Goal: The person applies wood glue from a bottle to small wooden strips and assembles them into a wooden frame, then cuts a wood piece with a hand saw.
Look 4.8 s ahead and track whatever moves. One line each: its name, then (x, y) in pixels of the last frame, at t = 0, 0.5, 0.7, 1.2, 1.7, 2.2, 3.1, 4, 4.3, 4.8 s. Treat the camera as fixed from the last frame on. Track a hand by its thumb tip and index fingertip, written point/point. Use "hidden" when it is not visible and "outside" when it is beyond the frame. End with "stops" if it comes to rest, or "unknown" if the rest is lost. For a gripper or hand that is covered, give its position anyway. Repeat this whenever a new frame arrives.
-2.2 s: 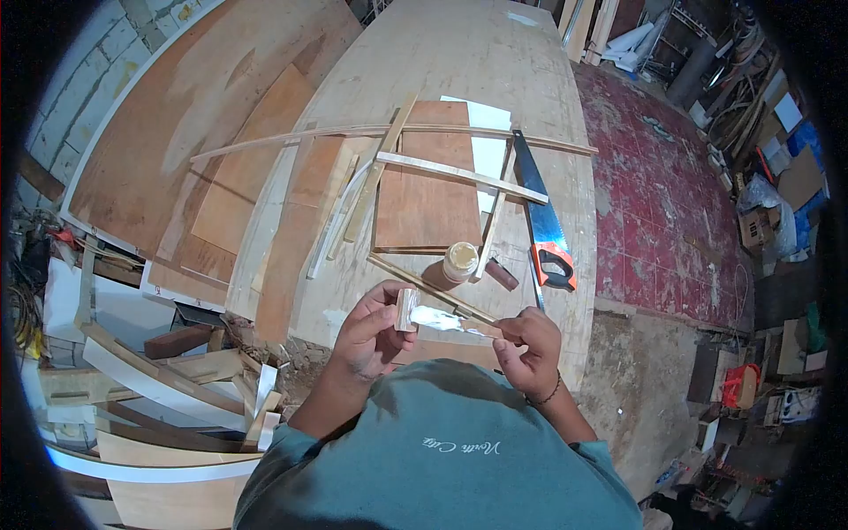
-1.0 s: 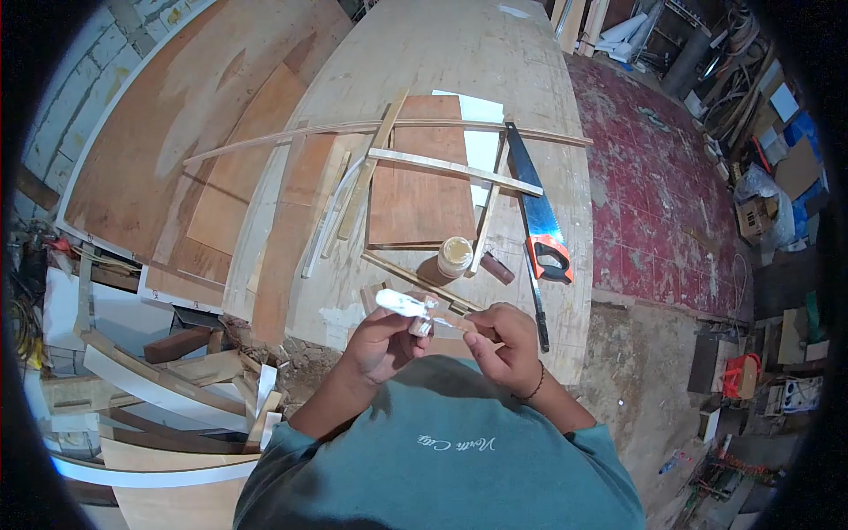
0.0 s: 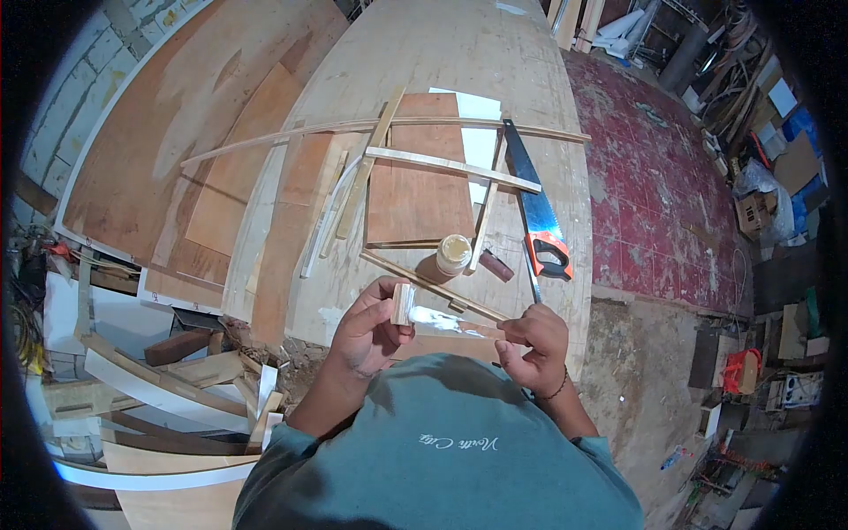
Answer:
small wooden strip: (401, 305) (404, 308) (409, 310) (428, 325) (427, 325) (430, 320) (432, 322) (437, 317) (439, 320) (440, 334)
wooden glue spreader stick: (460, 326) (467, 322) (478, 311) (443, 307) (446, 306) (423, 346) (465, 291) (453, 320) (438, 355) (509, 339)
left hand: (384, 300)/(402, 285) (381, 302)/(405, 286) (387, 302)/(412, 292) (404, 317)/(431, 306) (408, 318)/(435, 306) (410, 314)/(435, 306) (415, 314)/(441, 302) (414, 312)/(439, 299) (415, 314)/(441, 302) (428, 348)/(424, 305)
right hand: (500, 343)/(505, 330) (502, 342)/(507, 328) (505, 339)/(509, 327) (473, 340)/(477, 329) (476, 334)/(481, 321) (467, 363)/(469, 347) (490, 328)/(496, 318) (483, 344)/(485, 331) (479, 364)/(482, 349) (540, 355)/(539, 344)

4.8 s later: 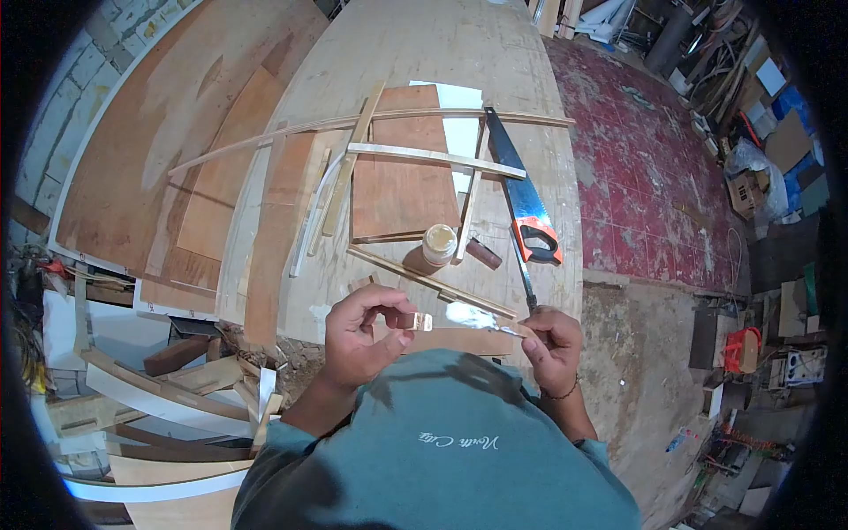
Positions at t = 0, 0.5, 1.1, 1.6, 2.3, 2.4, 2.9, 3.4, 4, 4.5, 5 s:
small wooden strip: (416, 322) (429, 329) (465, 330) (526, 341) (529, 361) (524, 363) (473, 367) (425, 372) (456, 365) (437, 341) (459, 322)
wooden glue spreader stick: (490, 325) (487, 336) (530, 335) (577, 338) (528, 346) (535, 330) (495, 342) (476, 369) (460, 338) (496, 297) (507, 300)
left hand: (406, 337)/(398, 293) (428, 342)/(424, 302) (454, 345)/(449, 305) (515, 353)/(513, 316) (517, 372)/(499, 390) (514, 375)/(492, 395) (468, 376)/(437, 400) (431, 376)/(398, 391) (448, 377)/(420, 401) (437, 356)/(410, 355) (454, 332)/(466, 309)
right hand: (524, 339)/(522, 329) (524, 353)/(526, 339) (552, 353)/(553, 340) (591, 362)/(590, 350) (555, 383)/(557, 370) (553, 371)/(556, 359) (524, 380)/(524, 368) (516, 387)/(518, 371) (494, 380)/(500, 367) (514, 348)/(516, 334) (513, 345)/(511, 331)

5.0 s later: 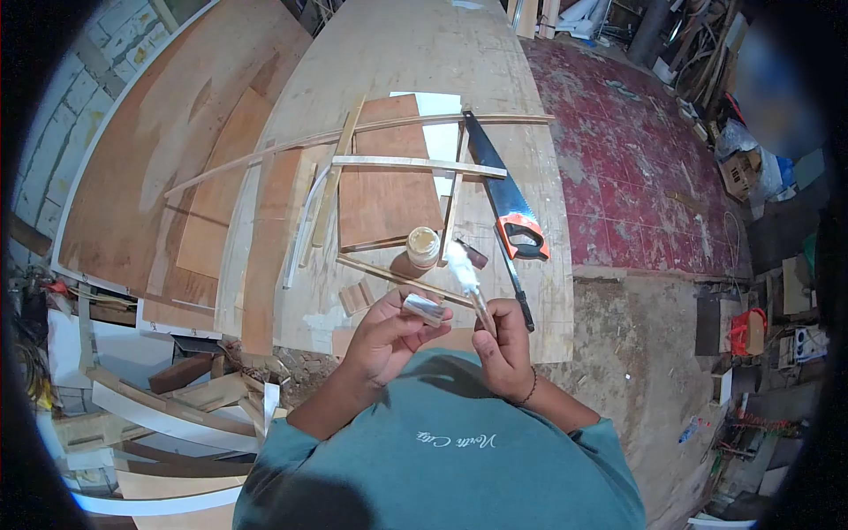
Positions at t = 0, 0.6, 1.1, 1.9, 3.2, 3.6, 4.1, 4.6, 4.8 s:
small wooden strip: (423, 309) (402, 277) (401, 269) (424, 286) (429, 296) (426, 305) (410, 310) (393, 316) (373, 311)
wooden glue spreader stick: (472, 286) (459, 308) (461, 300) (425, 291) (416, 308) (474, 245) (389, 330) (422, 268) (429, 238)
left hand: (418, 319)/(429, 296) (384, 287)/(405, 265) (383, 281)/(408, 258) (409, 294)/(425, 281) (404, 291)/(428, 294) (404, 302)/(431, 301) (382, 312)/(400, 318) (374, 314)/(389, 317) (358, 314)/(372, 312)
right hand: (480, 330)/(479, 317) (477, 338)/(480, 322) (477, 330)/(478, 317) (453, 330)/(457, 312) (457, 327)/(463, 311) (492, 293)/(497, 287) (433, 345)/(437, 328) (447, 308)/(456, 296) (455, 271)/(463, 269)

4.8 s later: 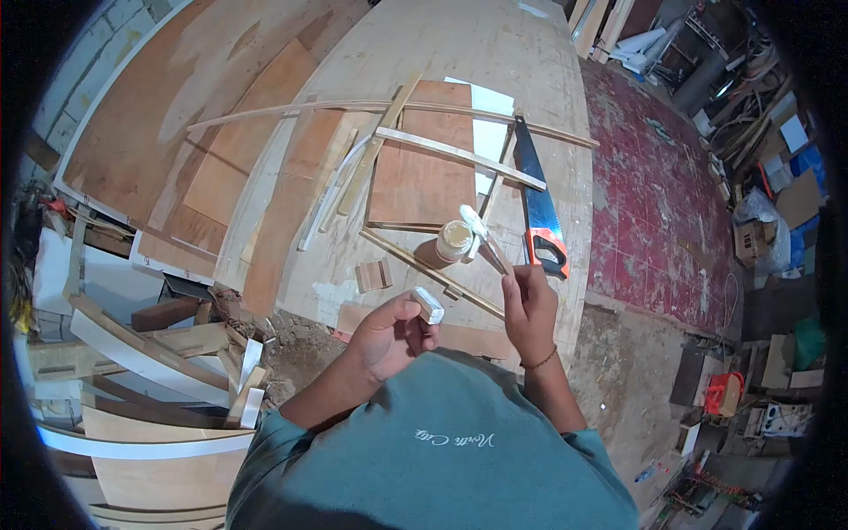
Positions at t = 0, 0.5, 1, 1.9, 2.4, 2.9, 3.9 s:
small wooden strip: (427, 305) (377, 295) (371, 266) (386, 285) (383, 287) (416, 275) (411, 296)
wooden glue spreader stick: (488, 240) (463, 238) stops
small wooden frame assembly: (372, 276) (372, 276) (372, 276) (373, 275) (372, 275) (390, 260) (402, 264)
left hand: (411, 305)/(425, 305) (371, 300)/(375, 287) (363, 268)/(368, 261) (358, 277)/(356, 278) (364, 272)/(362, 272) (369, 266)/(376, 249) (394, 295)/(374, 264)
right hand: (508, 279)/(515, 279) (474, 246)/(482, 247) (384, 287)/(373, 277) (392, 284)/(389, 286) (391, 288)/(388, 291) (422, 286)/(422, 263) (435, 300)/(428, 293)

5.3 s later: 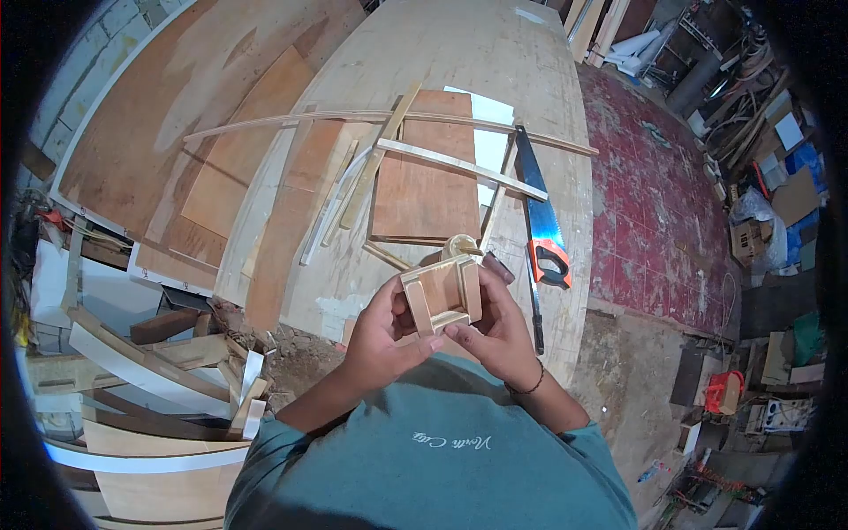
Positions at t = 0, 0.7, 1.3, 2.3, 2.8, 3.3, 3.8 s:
small wooden strip: (449, 319) (439, 319) (443, 319) (451, 317) (455, 357) (460, 363) (460, 362)
small wooden frame assembly: (441, 294) (435, 292) (436, 292) (461, 291) (460, 322) (464, 331) (464, 330)
left hand: (442, 339)/(426, 274) (437, 316)/(429, 273) (441, 315)/(432, 274) (450, 339)/(422, 270) (445, 341)/(442, 291) (446, 332)/(449, 296) (443, 335)/(449, 304)
right hand: (448, 331)/(465, 264) (454, 335)/(467, 272) (460, 328)/(468, 273) (457, 327)/(486, 261) (463, 332)/(464, 288) (458, 332)/(458, 301) (459, 332)/(459, 305)

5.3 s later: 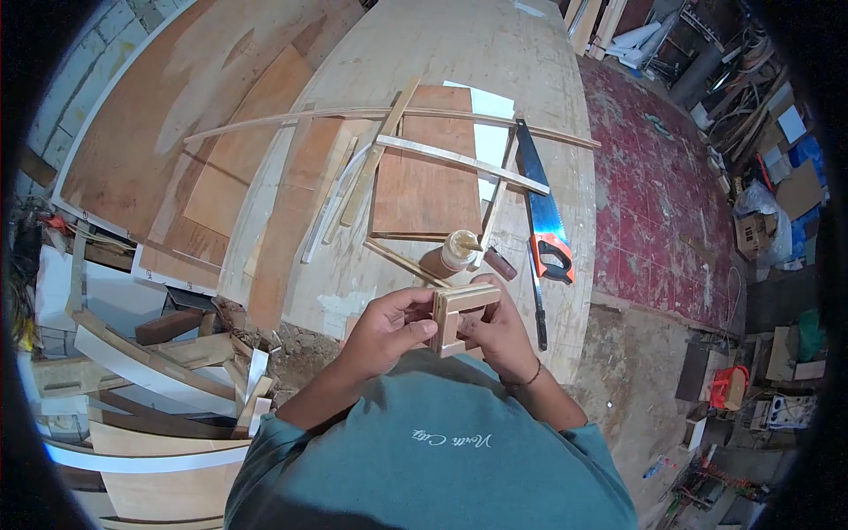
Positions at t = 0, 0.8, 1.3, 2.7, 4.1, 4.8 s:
small wooden frame assembly: (462, 318) (446, 313) (456, 313) (459, 346) (451, 346) (461, 335)
left hand: (436, 328)/(442, 299) (449, 331)/(441, 278) (444, 335)/(439, 300) (454, 364)/(445, 331) (450, 347)/(451, 327) (437, 330)/(440, 309)
right hand: (453, 322)/(461, 293) (465, 326)/(461, 293) (467, 332)/(468, 294) (469, 362)/(470, 329) (471, 345)/(472, 320) (486, 330)/(482, 291)

